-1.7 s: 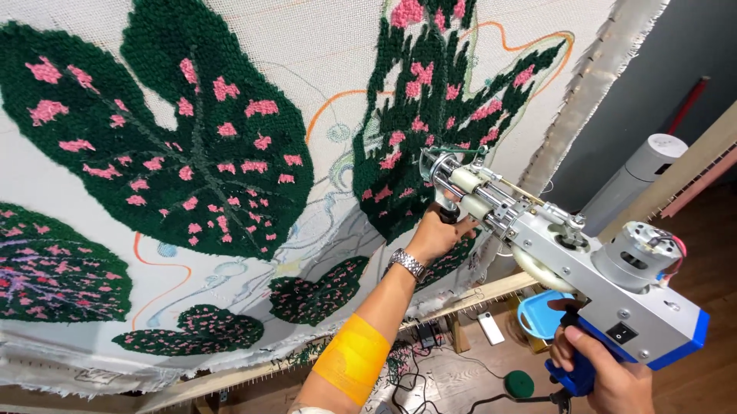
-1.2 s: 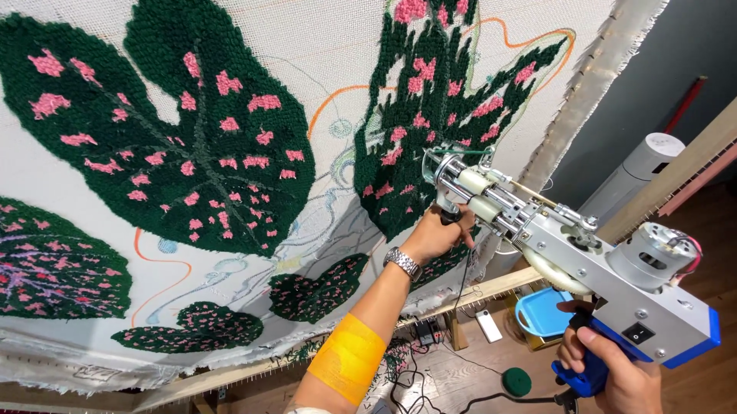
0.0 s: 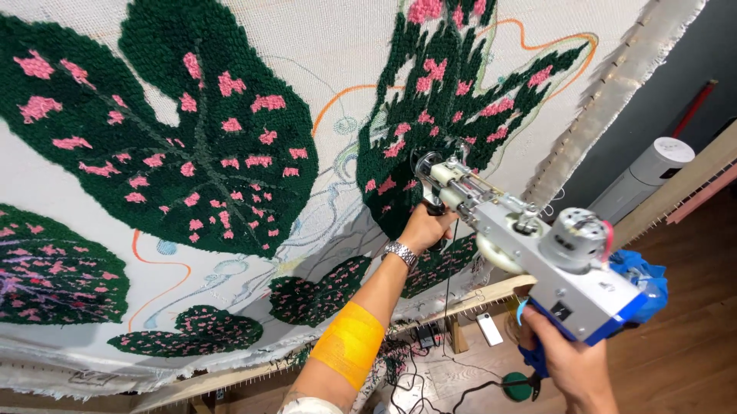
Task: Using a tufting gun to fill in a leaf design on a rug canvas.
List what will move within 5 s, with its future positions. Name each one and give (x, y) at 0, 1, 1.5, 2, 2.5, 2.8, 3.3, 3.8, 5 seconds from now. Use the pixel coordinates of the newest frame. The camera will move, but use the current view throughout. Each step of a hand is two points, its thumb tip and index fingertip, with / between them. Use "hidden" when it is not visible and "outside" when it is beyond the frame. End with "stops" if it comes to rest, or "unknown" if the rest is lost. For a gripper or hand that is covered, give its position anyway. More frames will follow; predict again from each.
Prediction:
silver and blue tufting gun: (524, 251) (533, 251) (580, 262) (552, 261) (518, 250) (508, 248) (517, 240) (572, 255) (598, 263)
left hand: (460, 213)/(454, 216) (458, 208)/(453, 210) (483, 224)/(484, 224) (466, 230)/(464, 228) (450, 211)/(449, 213) (448, 204)/(442, 208) (452, 195)/(441, 215) (476, 218)/(475, 217) (431, 186)/(434, 190)
right hand: (529, 313)/(533, 312) (536, 318)/(529, 300) (586, 339)/(569, 316) (564, 332)/(555, 313) (512, 312)/(509, 297) (501, 312)/(498, 305) (510, 302)/(509, 294) (581, 326)/(565, 301) (607, 338)/(591, 311)

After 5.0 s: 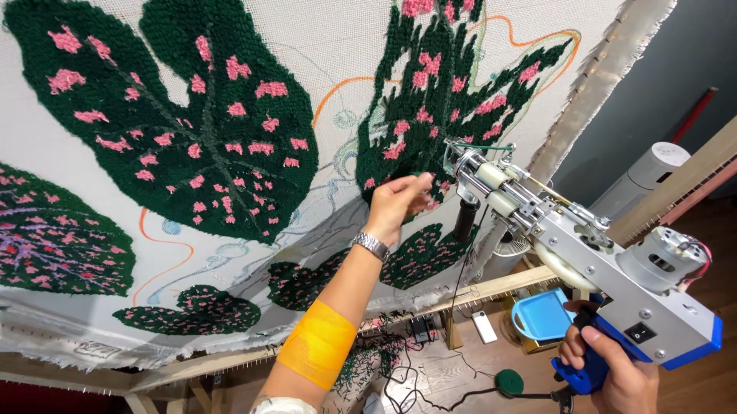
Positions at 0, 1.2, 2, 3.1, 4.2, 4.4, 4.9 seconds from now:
silver and blue tufting gun: (585, 260) (572, 268) (575, 269) (564, 263) (514, 242) (507, 238) (516, 235)
left hand: (428, 183)/(432, 187) (414, 159)/(420, 159) (418, 161)/(425, 161) (475, 231)/(473, 231) (441, 208)/(440, 207) (432, 204)/(431, 203) (441, 202)/(436, 202)
right hand: (591, 332)/(577, 306) (574, 335)/(559, 313) (576, 336)/(560, 315) (568, 326)/(551, 307) (498, 305)/(484, 292) (490, 300)/(478, 294) (504, 296)/(490, 291)

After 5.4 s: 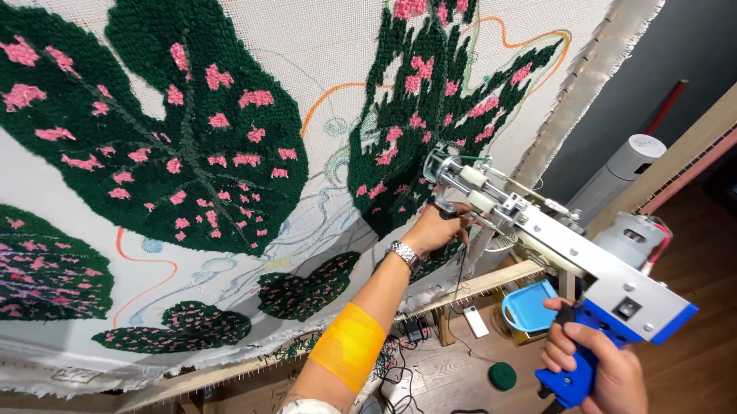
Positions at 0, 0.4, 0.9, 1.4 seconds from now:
silver and blue tufting gun: (562, 250) (567, 255) (546, 256) (512, 238)
left hand: (465, 219)/(471, 208) (478, 229)/(478, 234) (459, 234)/(462, 236) (442, 212)/(440, 208)
right hand: (571, 326)/(546, 304) (580, 335)/(556, 311) (558, 332)/(537, 312) (506, 311)/(492, 294)

